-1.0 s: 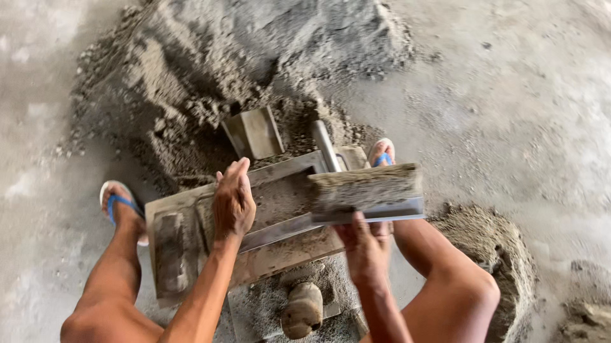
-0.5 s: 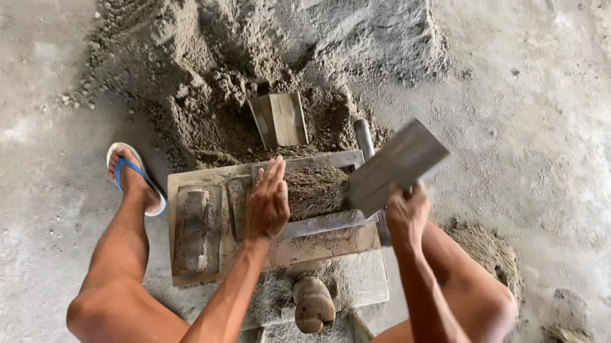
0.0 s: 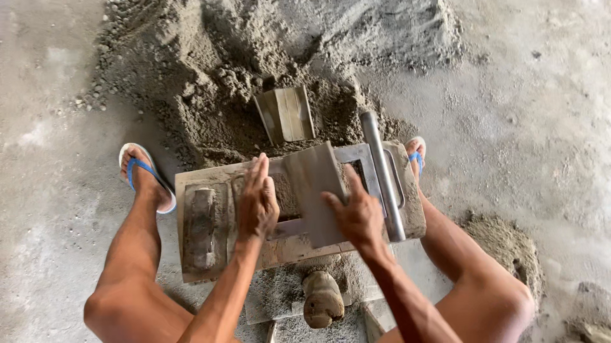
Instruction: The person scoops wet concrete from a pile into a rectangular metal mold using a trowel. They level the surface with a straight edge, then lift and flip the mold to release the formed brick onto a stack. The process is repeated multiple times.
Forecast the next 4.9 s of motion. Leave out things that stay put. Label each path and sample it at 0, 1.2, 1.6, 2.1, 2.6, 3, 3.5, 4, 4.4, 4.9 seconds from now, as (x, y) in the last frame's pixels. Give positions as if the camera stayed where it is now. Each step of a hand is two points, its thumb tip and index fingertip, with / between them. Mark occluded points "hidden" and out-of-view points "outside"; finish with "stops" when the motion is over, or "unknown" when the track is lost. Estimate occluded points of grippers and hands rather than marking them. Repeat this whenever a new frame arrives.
flat rectangular metal trowel: (319, 193) (334, 169) (323, 187) (326, 193) (384, 156) (376, 164) (343, 178) (358, 186) (365, 148) (338, 193)
left hand: (267, 186)/(266, 164) (284, 186)/(282, 163) (253, 192)/(256, 166) (268, 189)/(266, 165) (286, 187)/(284, 163) (283, 187)/(282, 164) (197, 207)/(193, 178) (282, 189)/(279, 165) (286, 188)/(286, 163) (277, 192)/(279, 167)
right hand: (320, 202)/(342, 174) (352, 168)/(352, 156) (323, 193)/(339, 194) (329, 205)/(349, 203) (398, 162)/(411, 160) (381, 178)/(397, 171) (329, 191)/(346, 187) (363, 193)/(382, 189) (383, 154)/(398, 147) (347, 202)/(367, 194)

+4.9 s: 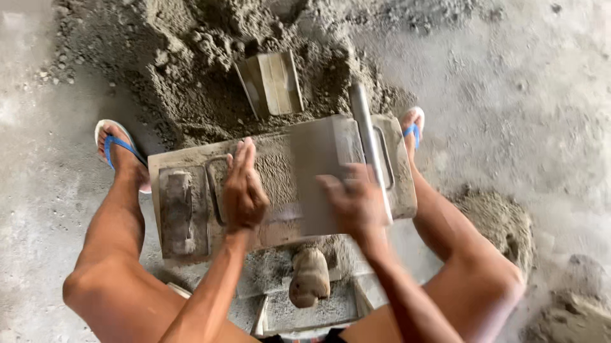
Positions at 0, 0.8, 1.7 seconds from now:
flat rectangular metal trowel: (320, 176) (525, 189) (569, 245)
left hand: (249, 180)/(251, 151) (477, 154)/(490, 142) (409, 92)/(411, 85)
right hand: (327, 187)/(349, 178) (547, 213)/(566, 192) (404, 208)/(397, 184)

